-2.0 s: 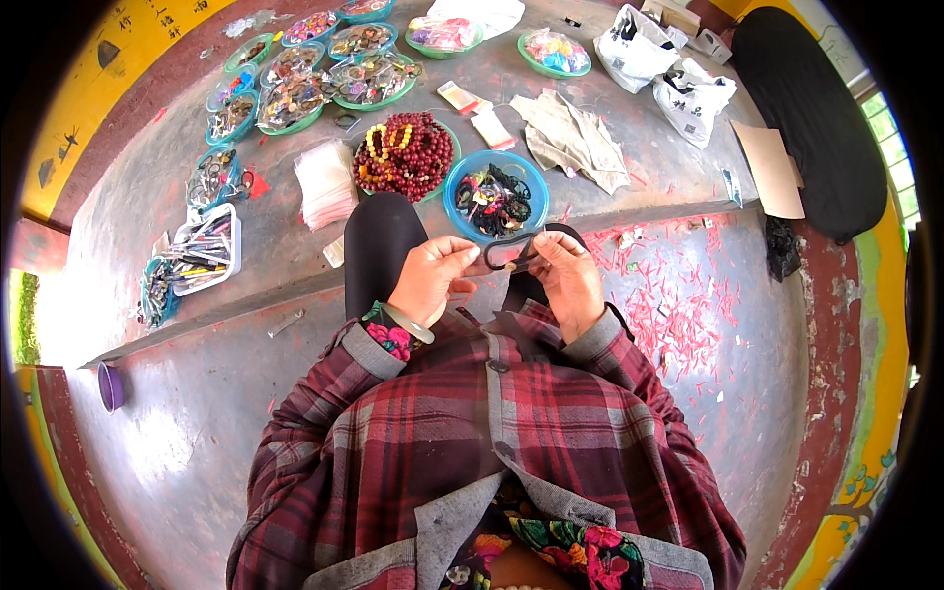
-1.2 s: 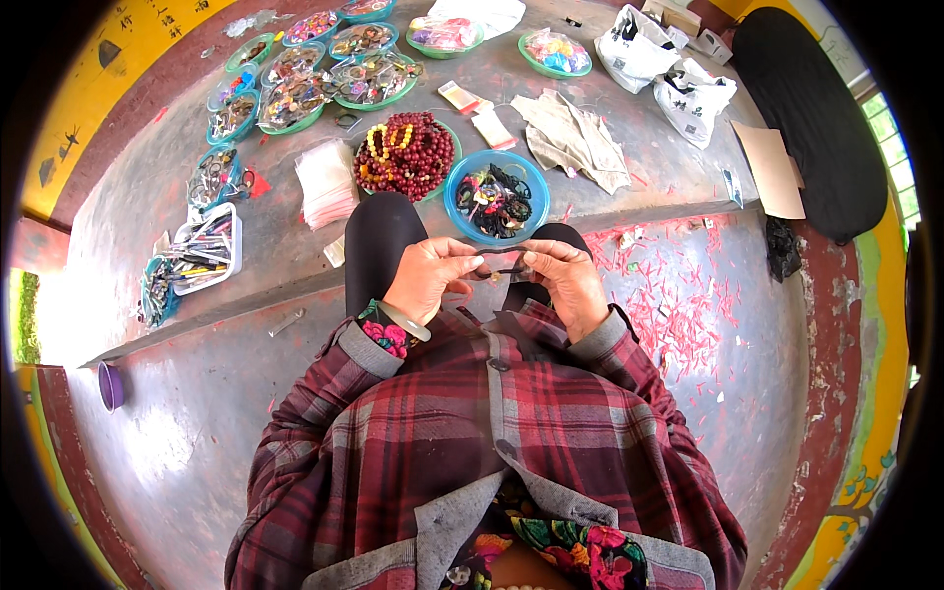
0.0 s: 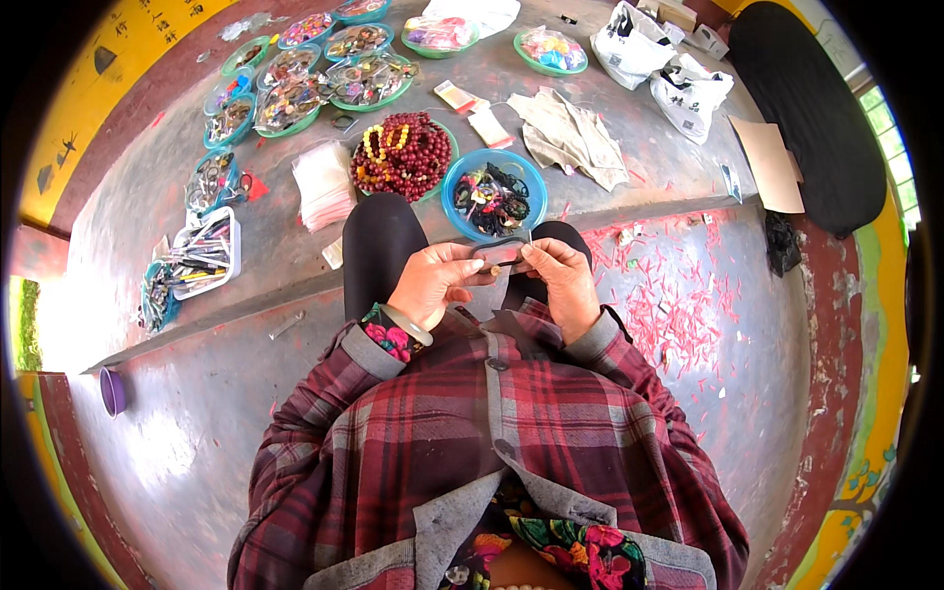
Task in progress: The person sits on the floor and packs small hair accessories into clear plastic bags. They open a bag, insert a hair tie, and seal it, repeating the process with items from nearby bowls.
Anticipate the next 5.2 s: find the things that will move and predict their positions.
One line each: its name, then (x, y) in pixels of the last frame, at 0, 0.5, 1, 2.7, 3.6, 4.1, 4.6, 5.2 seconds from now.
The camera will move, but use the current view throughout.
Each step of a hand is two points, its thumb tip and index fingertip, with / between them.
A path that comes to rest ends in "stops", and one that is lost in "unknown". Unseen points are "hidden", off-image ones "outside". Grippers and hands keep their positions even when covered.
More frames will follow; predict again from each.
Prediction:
black hair tie in clear bag: (499, 254) (498, 251) (499, 254) (501, 262) (499, 257) (507, 271) (509, 271) (499, 252)
left hand: (478, 261)/(481, 259) (476, 264)/(482, 259) (476, 266)/(480, 261) (480, 266)/(486, 264) (478, 264)/(485, 263) (489, 272)/(497, 269) (489, 273)/(497, 270) (475, 259)/(486, 260)
right hand: (527, 250)/(521, 254) (528, 249)/(522, 250) (529, 254)/(524, 257) (532, 251)/(526, 254) (554, 236)/(536, 244) (533, 249)/(531, 260) stops

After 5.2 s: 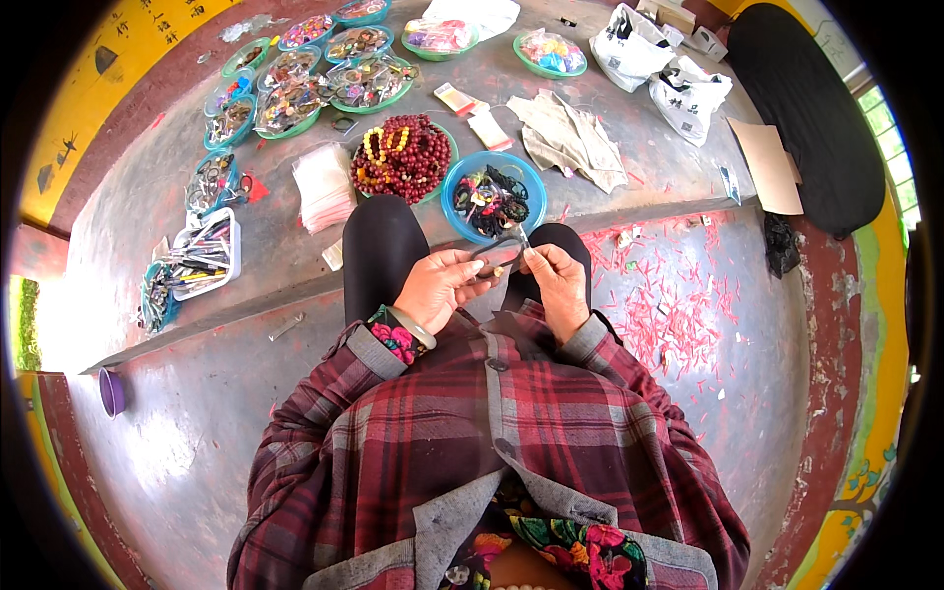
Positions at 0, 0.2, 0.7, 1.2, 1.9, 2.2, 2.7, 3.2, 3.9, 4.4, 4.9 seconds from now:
black hair tie in clear bag: (499, 254) (500, 255) (499, 255) (503, 270) (510, 271) (511, 265) (492, 264) (375, 209) (313, 240) (221, 188) (235, 196)
left hand: (475, 261)/(486, 261) (477, 261)/(487, 262) (475, 261)/(486, 262) (483, 270)/(492, 268) (481, 265)/(494, 269) (471, 263)/(479, 266) (445, 263)/(453, 263) (335, 229)/(343, 222) (296, 261)/(297, 256) (217, 206)/(218, 203) (264, 223)/(270, 219)
right hand: (531, 252)/(523, 260) (532, 254)/(525, 263) (525, 259)/(520, 262) (531, 252)/(522, 254) (539, 256)/(533, 256) (543, 252)/(536, 252) (528, 257)/(522, 256) (508, 247)/(500, 250) (488, 255)/(486, 261) (486, 258)/(487, 264) (492, 262)/(491, 267)

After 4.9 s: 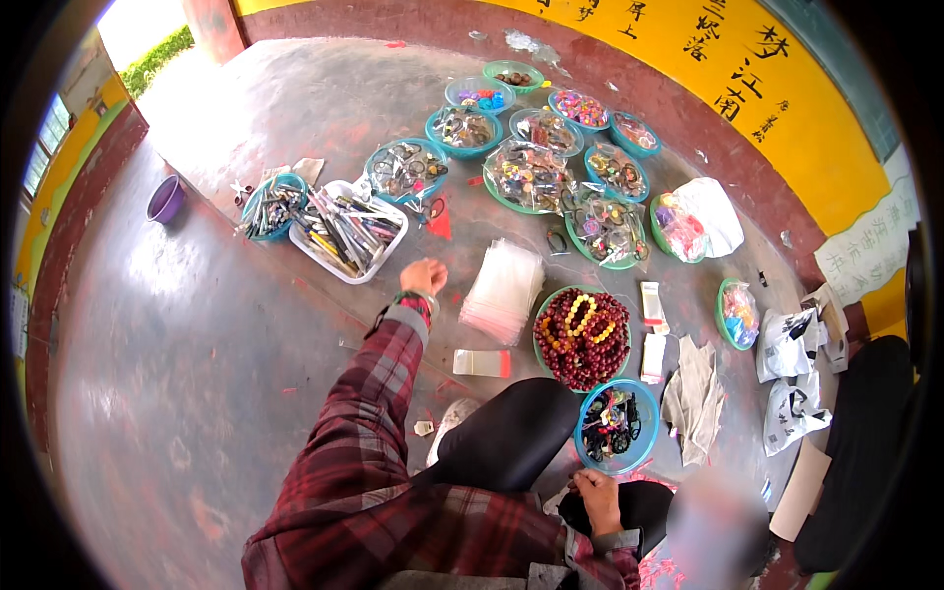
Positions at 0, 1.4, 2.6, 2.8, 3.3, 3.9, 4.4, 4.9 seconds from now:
dark hair tie in clear bag: (556, 240) (556, 240) (556, 240) (556, 240) (556, 236) (558, 212) (587, 202) hidden
left hand: (424, 259)/(431, 259) (341, 358)/(355, 367) (296, 295)/(309, 306) (298, 289)/(310, 301) (310, 283)/(319, 299) (317, 285)/(327, 301) stops
right hand: (577, 478)/(572, 479) (516, 469)/(519, 464) (553, 270)/(562, 267) (556, 266)/(561, 269) (554, 255)/(553, 258) (567, 225)/(570, 229) (581, 228)/(585, 217) (553, 212)/(555, 212)

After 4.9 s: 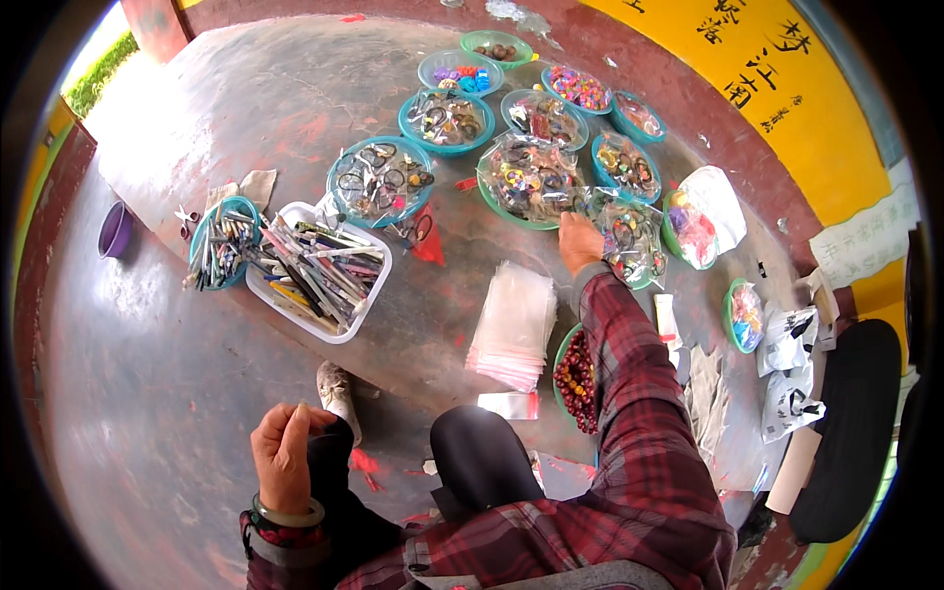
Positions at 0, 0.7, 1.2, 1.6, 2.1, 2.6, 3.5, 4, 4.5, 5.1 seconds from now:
left hand: (299, 406)/(320, 422) (303, 410)/(323, 428) (312, 408)/(328, 428) (313, 409)/(329, 428) (316, 407)/(334, 425) (308, 418)/(326, 433) (312, 413)/(329, 427) (313, 413)/(332, 426) (360, 410)/(369, 422) (347, 418)/(348, 423)
right hand: (563, 223)/(565, 221) (565, 220)/(564, 220) (582, 216)/(582, 217) (619, 215)/(613, 220) (639, 230)/(637, 236) (604, 257)/(613, 256) (626, 248)/(628, 251) (649, 245)/(646, 250) (455, 228)/(460, 210) (425, 234)/(425, 232)

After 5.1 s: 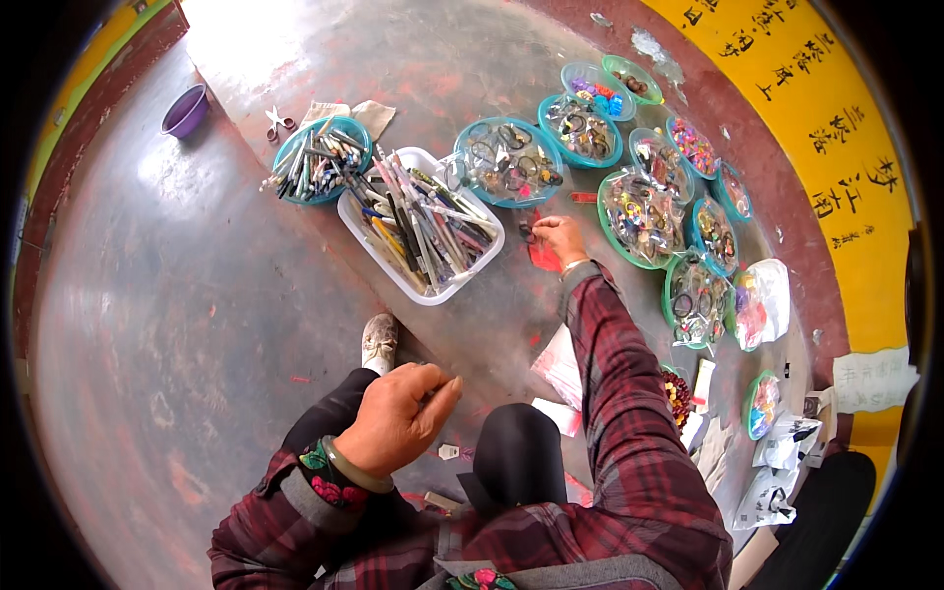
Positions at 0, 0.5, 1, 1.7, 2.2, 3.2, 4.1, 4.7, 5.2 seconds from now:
black hair tie in clear bag: (529, 229) (521, 172) hidden hidden hidden hidden hidden hidden hidden
dark looped hair tie in clear bag: (559, 230) (559, 230) hidden hidden hidden (576, 242) (538, 177) hidden hidden
left hand: (454, 389)/(447, 393) (461, 393)/(450, 399) (468, 402)/(461, 398) (472, 402)/(462, 397) (469, 392)/(457, 390) (467, 386)/(454, 395) (472, 392)/(460, 393) stops
right hand: (534, 229)/(533, 228) (545, 169)/(544, 166) (451, 164)/(446, 156) (468, 169)/(466, 170) (551, 148)/(554, 152) (576, 248)/(577, 252) (552, 174)/(551, 163) (570, 188)/(566, 185) (559, 195)/(564, 171)

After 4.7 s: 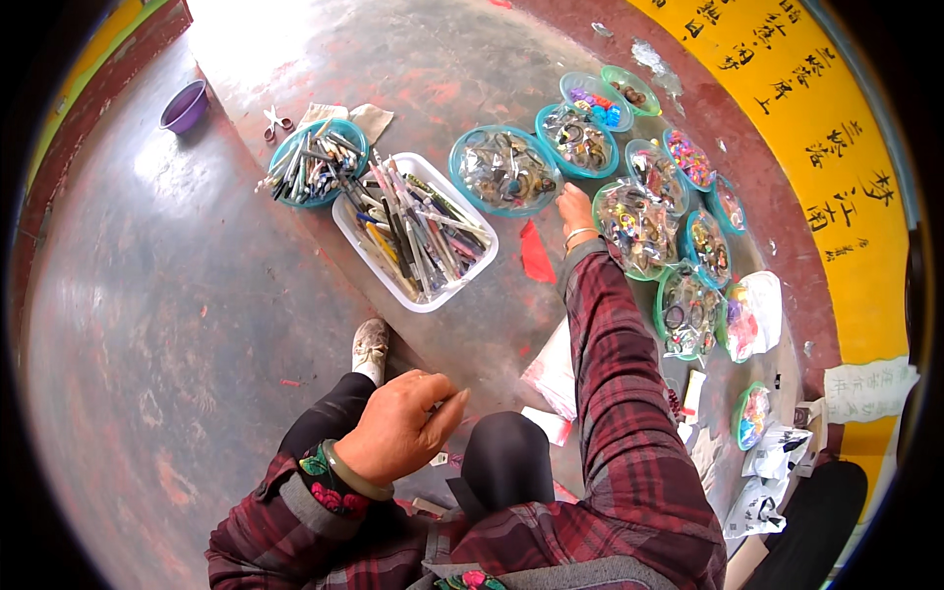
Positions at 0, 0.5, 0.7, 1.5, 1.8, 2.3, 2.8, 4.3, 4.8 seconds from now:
small clear bags with red strip: (547, 426) (547, 426) (547, 426) (547, 426) (547, 426) (547, 426) (547, 426) (533, 408) (531, 404)
left hand: (465, 403)/(452, 401) (466, 404)/(454, 403) (465, 403)/(451, 402) (445, 376)/(430, 385) (450, 379)/(437, 392) (463, 382)/(446, 382) (490, 475)/(501, 458) (481, 514)/(479, 513) (496, 514)/(488, 510)
right hand: (564, 198)/(560, 195) (553, 204)/(559, 181) (552, 195)/(561, 174) (479, 366)/(482, 337) (518, 487)/(524, 460) (544, 545)/(556, 529) (564, 555)/(565, 545) (546, 409)/(548, 404) (546, 399)/(550, 394)

